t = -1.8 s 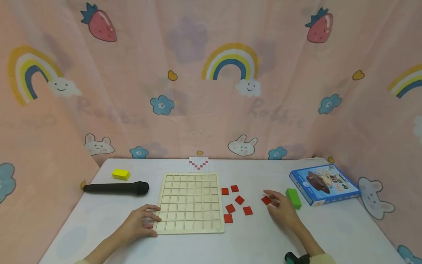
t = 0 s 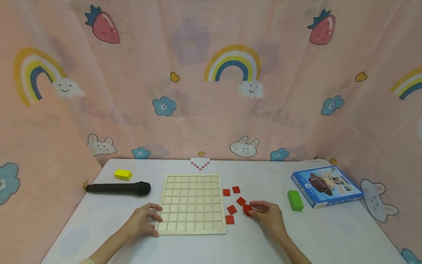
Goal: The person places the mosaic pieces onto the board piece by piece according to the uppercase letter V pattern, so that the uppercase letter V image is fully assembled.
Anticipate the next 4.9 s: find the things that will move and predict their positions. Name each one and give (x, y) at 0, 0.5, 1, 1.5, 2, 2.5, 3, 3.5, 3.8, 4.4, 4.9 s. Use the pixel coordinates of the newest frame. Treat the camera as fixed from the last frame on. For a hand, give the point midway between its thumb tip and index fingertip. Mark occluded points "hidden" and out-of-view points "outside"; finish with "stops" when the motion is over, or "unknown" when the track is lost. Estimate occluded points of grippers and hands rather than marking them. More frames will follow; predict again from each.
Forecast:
red square mosaic tile: (247, 209) (231, 211) (209, 215) (199, 214) (194, 216) stops
red square mosaic tile: (249, 214) (249, 214) (249, 214) (249, 214) (249, 214) (249, 214) (249, 214) (249, 212) (249, 211) (238, 206) (220, 204)
right hand: (255, 206) (238, 210) (216, 212) (206, 212) (201, 212) (204, 212) (253, 211) (255, 209) (256, 207) (245, 202) (227, 201)

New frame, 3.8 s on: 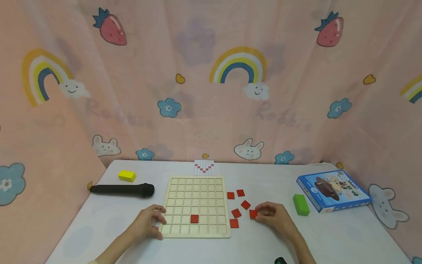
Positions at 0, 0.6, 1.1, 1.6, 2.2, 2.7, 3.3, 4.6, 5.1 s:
red square mosaic tile: (254, 214) (242, 210) (224, 207) (208, 206) (198, 207) (193, 209) (191, 209) (186, 210) (186, 210)
right hand: (260, 210) (249, 205) (231, 204) (217, 203) (207, 204) (202, 206) (200, 206) (235, 198) (255, 202)

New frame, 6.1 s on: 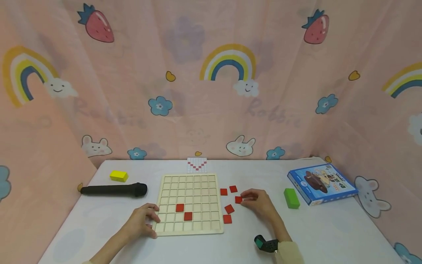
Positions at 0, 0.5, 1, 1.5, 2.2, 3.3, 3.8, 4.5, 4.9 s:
red square mosaic tile: (239, 199) (240, 198) (237, 196) (224, 194) (188, 198) (172, 200) stops
right hand: (247, 197) (249, 195) (247, 193) (233, 191) (197, 195) (186, 194) (236, 185) (240, 185) (240, 184)

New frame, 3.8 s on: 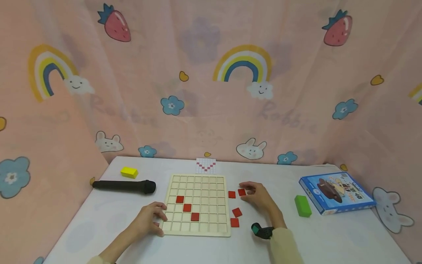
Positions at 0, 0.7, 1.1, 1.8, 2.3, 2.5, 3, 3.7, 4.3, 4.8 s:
red square mosaic tile: (242, 192) (243, 190) (243, 190) (225, 186) (208, 186) (200, 187) (182, 191) (176, 191) stops
right hand: (245, 189) (249, 188) (249, 187) (233, 184) (216, 184) (207, 185) (190, 188) (184, 188) (183, 189) (208, 184)

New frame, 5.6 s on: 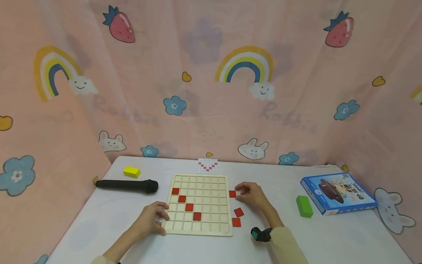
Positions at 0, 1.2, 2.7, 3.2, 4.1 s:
red square mosaic tile: (233, 194) (212, 208) (206, 208) stops
red square mosaic tile: (239, 212) hidden (236, 200) (223, 200) (215, 200)
right hand: (242, 192) (220, 206) (243, 199) (231, 197) (223, 197)

